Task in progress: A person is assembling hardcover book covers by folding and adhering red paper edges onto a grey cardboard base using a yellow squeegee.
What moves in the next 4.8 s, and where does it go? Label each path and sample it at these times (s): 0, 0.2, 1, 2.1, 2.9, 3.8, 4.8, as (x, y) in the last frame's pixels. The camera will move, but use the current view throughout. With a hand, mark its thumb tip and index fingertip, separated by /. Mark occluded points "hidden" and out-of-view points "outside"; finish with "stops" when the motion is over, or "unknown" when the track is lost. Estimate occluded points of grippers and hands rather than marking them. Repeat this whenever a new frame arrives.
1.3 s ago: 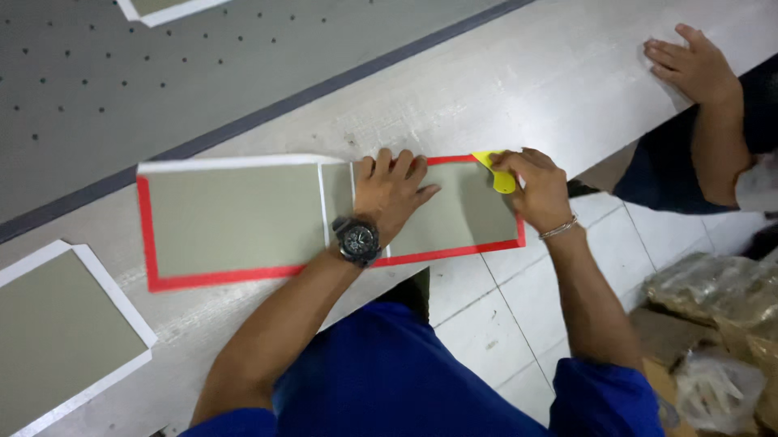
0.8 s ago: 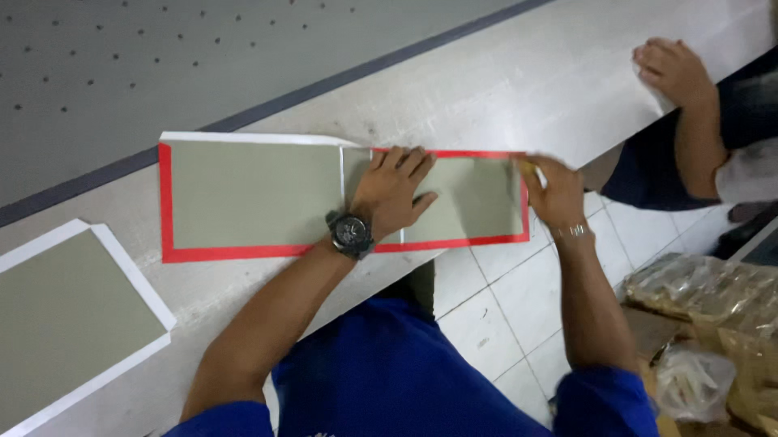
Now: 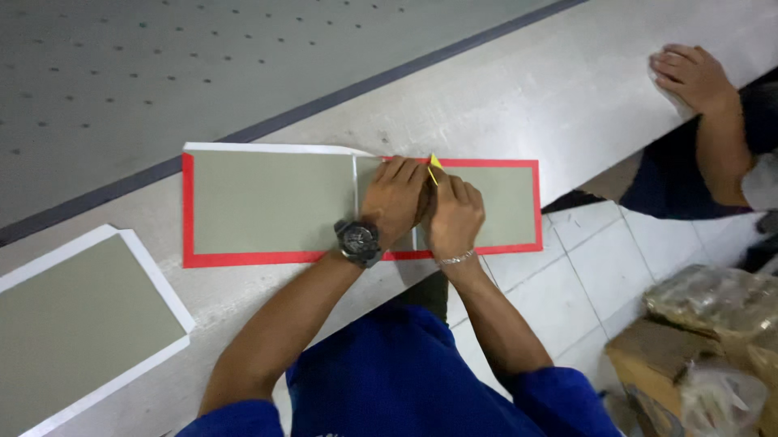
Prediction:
grey cardboard book cover with red edges: (363, 204) (364, 204) (389, 195) (395, 193) (395, 195) (391, 197) (382, 197)
yellow plastic squeegee: (434, 169) (467, 187) (427, 161) (382, 122) (322, 166) (310, 175) (232, 163)
left hand: (421, 185)/(426, 170) (394, 193)/(390, 145) (396, 173)/(377, 150) (333, 195)/(307, 158) (322, 214)/(305, 180) (287, 202)/(285, 185) (271, 270)/(227, 245)
right hand: (441, 183)/(439, 179) (469, 190)/(472, 184) (436, 170)/(424, 173) (378, 132)/(374, 127) (344, 170)/(325, 169) (319, 180)/(314, 173) (228, 174)/(221, 173)

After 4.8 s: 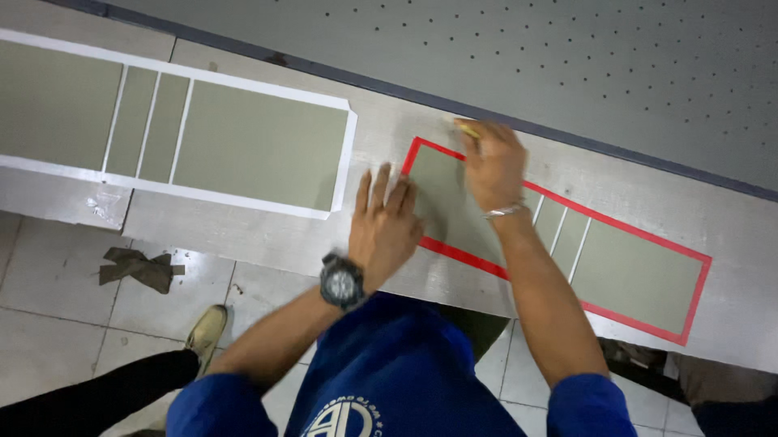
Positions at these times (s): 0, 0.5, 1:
yellow plastic squeegee: (468, 129) (463, 148) (752, 324)
left hand: (421, 220)/(414, 179) (424, 216)/(416, 190) (419, 202)/(420, 189)
right hand: (459, 134)/(453, 129) (459, 154)/(466, 148) (756, 317)/(758, 326)

